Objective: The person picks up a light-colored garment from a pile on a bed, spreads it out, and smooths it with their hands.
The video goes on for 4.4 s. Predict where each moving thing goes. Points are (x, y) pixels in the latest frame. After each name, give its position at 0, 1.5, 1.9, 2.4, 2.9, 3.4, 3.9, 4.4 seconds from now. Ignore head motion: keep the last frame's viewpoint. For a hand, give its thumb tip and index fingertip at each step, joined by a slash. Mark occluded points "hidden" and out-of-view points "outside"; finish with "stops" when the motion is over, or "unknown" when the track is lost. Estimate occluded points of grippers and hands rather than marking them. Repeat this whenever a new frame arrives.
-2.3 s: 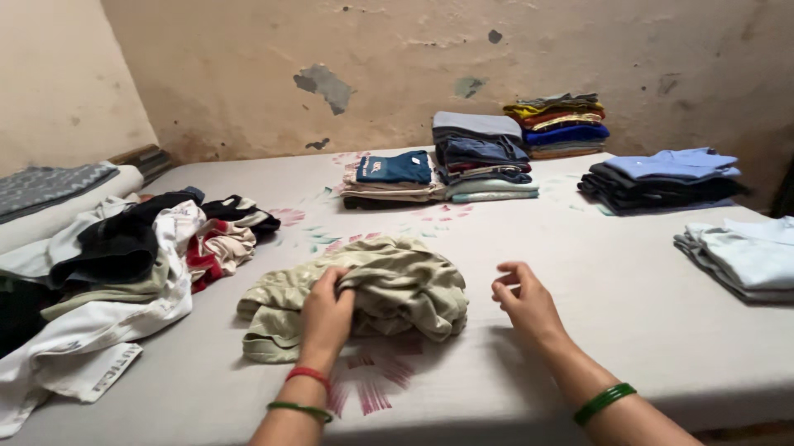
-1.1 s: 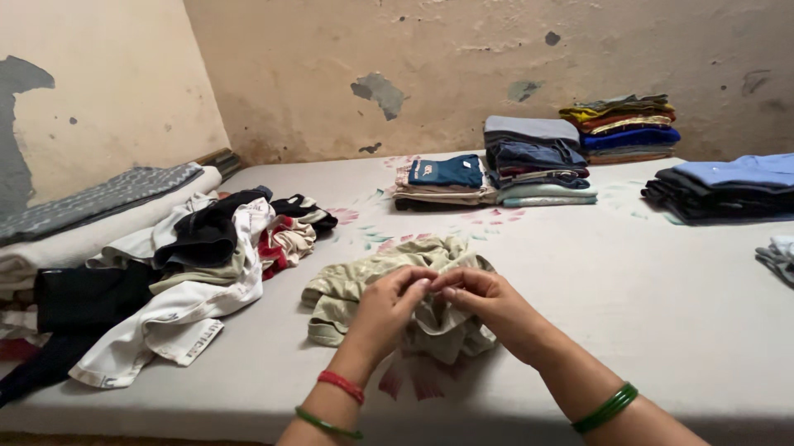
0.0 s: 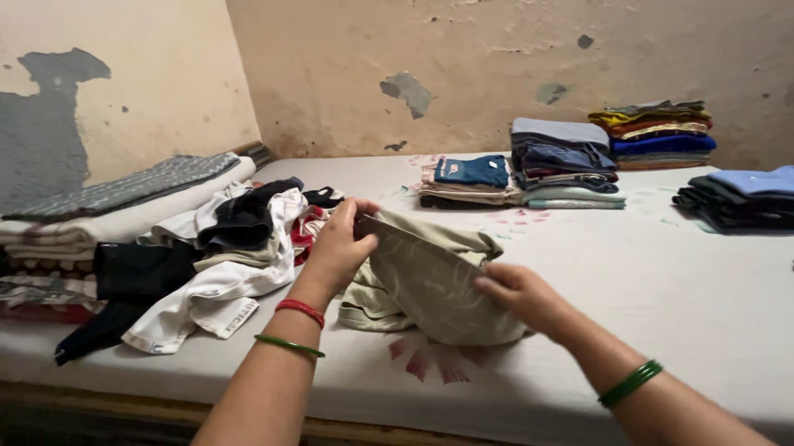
light green patterned T-shirt: (428, 279) (443, 297) (430, 289) (429, 293) (426, 285) (428, 290) (417, 288) (423, 291)
left hand: (372, 236)/(376, 209) (440, 261)/(441, 255) (357, 237)/(363, 237) (365, 265)/(367, 264) (343, 227)/(346, 224) (359, 226)/(360, 224) (315, 230)/(317, 229) (320, 235)/(326, 231)
right hand: (478, 287)/(472, 291) (461, 286)/(462, 278) (478, 291)/(478, 287) (465, 273)/(442, 251) (469, 275)/(471, 273) (475, 269)/(467, 264) (476, 285)/(471, 274) (474, 278)/(466, 256)

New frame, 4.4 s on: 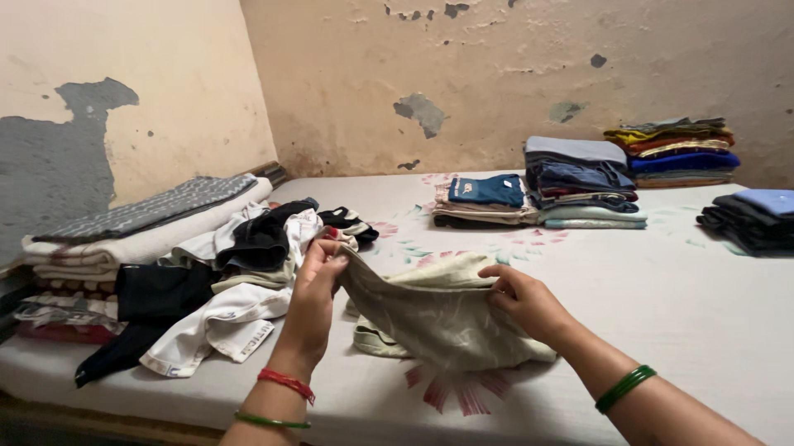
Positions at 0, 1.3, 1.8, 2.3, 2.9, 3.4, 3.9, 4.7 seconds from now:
light green patterned T-shirt: (440, 315) (446, 302) (427, 277) (396, 285) (440, 273) (492, 263) (531, 300) (549, 315)
left hand: (338, 259)/(344, 255) (447, 239)/(444, 212) (396, 184)/(395, 174) (271, 178)/(270, 174) (326, 206)/(323, 201) (413, 150)/(412, 147) (544, 190)/(534, 187) (583, 209)/(566, 207)
right hand: (492, 301)/(483, 278) (465, 245)/(470, 244) (465, 239)/(465, 231) (494, 304)/(483, 304) (579, 186)/(579, 164) (641, 172)/(640, 145) (572, 196)/(566, 181) (580, 231)/(552, 187)

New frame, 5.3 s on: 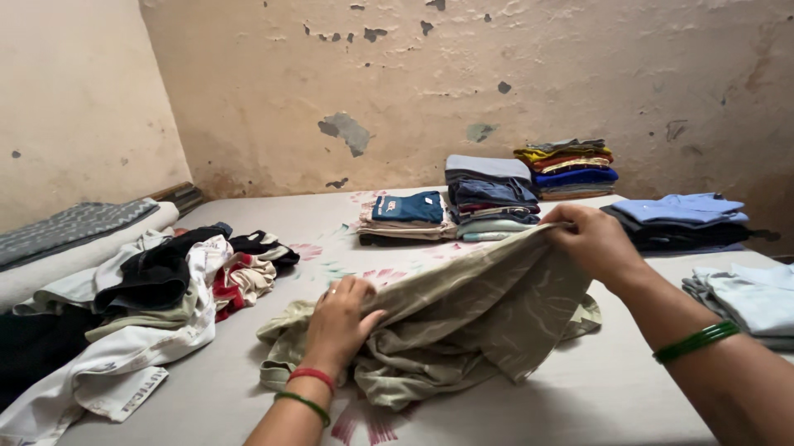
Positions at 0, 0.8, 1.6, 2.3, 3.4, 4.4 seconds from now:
light green patterned T-shirt: (440, 325) (432, 328) (437, 298) (431, 239) (448, 202) (447, 269)
left hand: (381, 314)/(369, 297) (371, 330)/(366, 317) (298, 233)/(301, 235) (288, 154)/(279, 131) (329, 69)/(318, 38) (374, 302)/(378, 282)
right hand: (549, 231)/(546, 224) (564, 260)/(564, 255) (560, 215)/(550, 208) (559, 86)/(537, 86) (598, 93)/(601, 63) (581, 297)/(570, 285)

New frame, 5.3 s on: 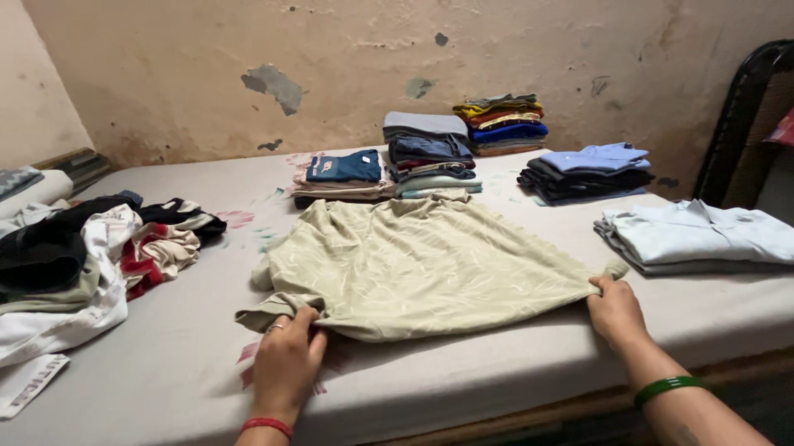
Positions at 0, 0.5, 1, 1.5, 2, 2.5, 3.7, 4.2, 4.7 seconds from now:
light green patterned T-shirt: (416, 266) (399, 272) (411, 272) (394, 275) (401, 271) (408, 276) stops
left hand: (323, 332)/(314, 313) (261, 326)/(240, 316) (276, 330)/(263, 321) (278, 342)/(280, 331) (261, 334)/(269, 327) (279, 349)/(275, 338) (259, 359)/(248, 363) (259, 326)/(249, 338) (260, 340)/(255, 334)
right hand: (596, 294)/(593, 277) (458, 296)/(447, 285) (346, 320)/(344, 317) (321, 349)/(300, 339) (345, 331)/(325, 322) (352, 339)/(355, 341) (414, 343)/(417, 334) (424, 342)/(423, 337) (391, 338)/(394, 332)

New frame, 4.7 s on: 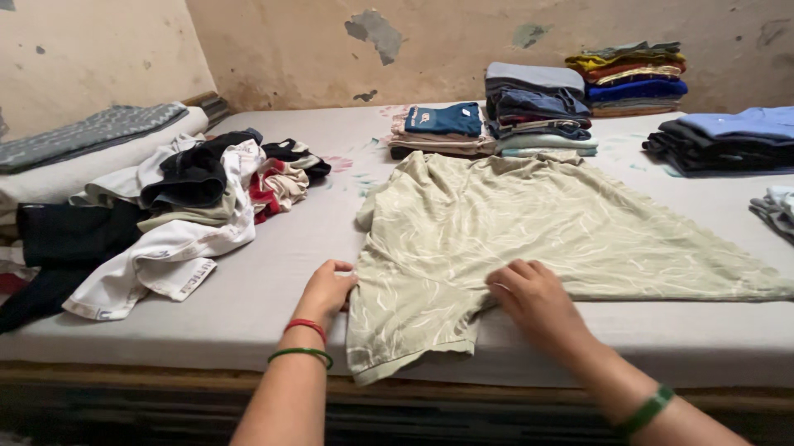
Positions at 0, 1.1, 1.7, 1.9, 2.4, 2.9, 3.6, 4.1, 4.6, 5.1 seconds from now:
light green patterned T-shirt: (509, 238) (496, 235) (490, 235) (487, 237) (487, 236) (495, 239) (505, 247) (502, 227) (493, 225) (496, 224)
left hand: (359, 276)/(353, 269) (469, 303)/(473, 300) (513, 299)/(520, 294) (533, 296)/(539, 294) (538, 300)/(544, 293) (511, 302)/(517, 294) (360, 243)/(359, 247) (382, 237)/(367, 246) (383, 225)/(378, 244) (409, 242)/(397, 245)
right hand: (493, 290)/(496, 285) (562, 293)/(563, 289) (626, 297)/(624, 289) (669, 292)/(670, 290) (724, 295)/(719, 277) (769, 308)/(758, 290) (538, 271)/(528, 264) (393, 210)/(388, 199) (434, 200)/(434, 202) (433, 211)/(430, 195)

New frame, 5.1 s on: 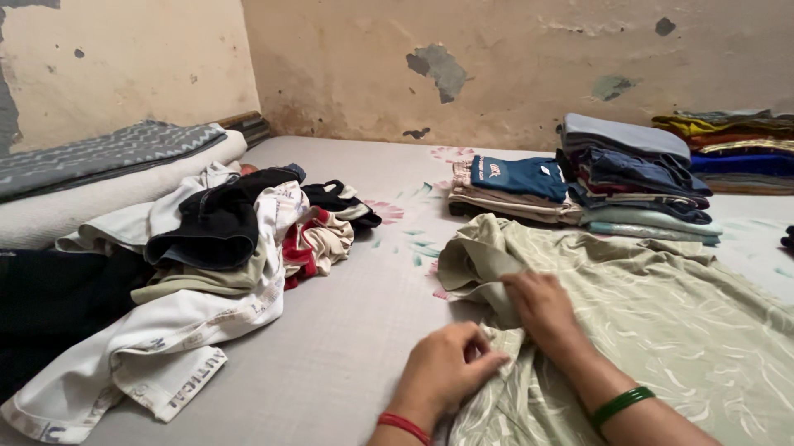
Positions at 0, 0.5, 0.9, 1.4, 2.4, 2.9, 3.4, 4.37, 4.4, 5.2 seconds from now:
light green patterned T-shirt: (614, 332) (600, 326) (590, 331) (618, 385) (650, 407) (627, 380) (617, 366) (572, 308) (569, 304) (564, 296)
left hand: (502, 353)/(480, 349) (458, 358)/(444, 362) (424, 381)/(406, 355) (431, 394)/(404, 377) (414, 408)/(400, 403) (424, 352)/(406, 349) (406, 337)/(396, 341) (446, 250)/(445, 249) (444, 250)/(441, 248) (465, 244)/(459, 246)
right hand: (515, 293)/(511, 270) (471, 261)/(480, 251) (448, 278)/(446, 261) (508, 369)/(508, 359) (566, 439)/(553, 431) (588, 369)/(603, 367) (597, 360)/(605, 357) (509, 266)/(512, 268) (508, 267)/(511, 269) (493, 236)/(492, 225)

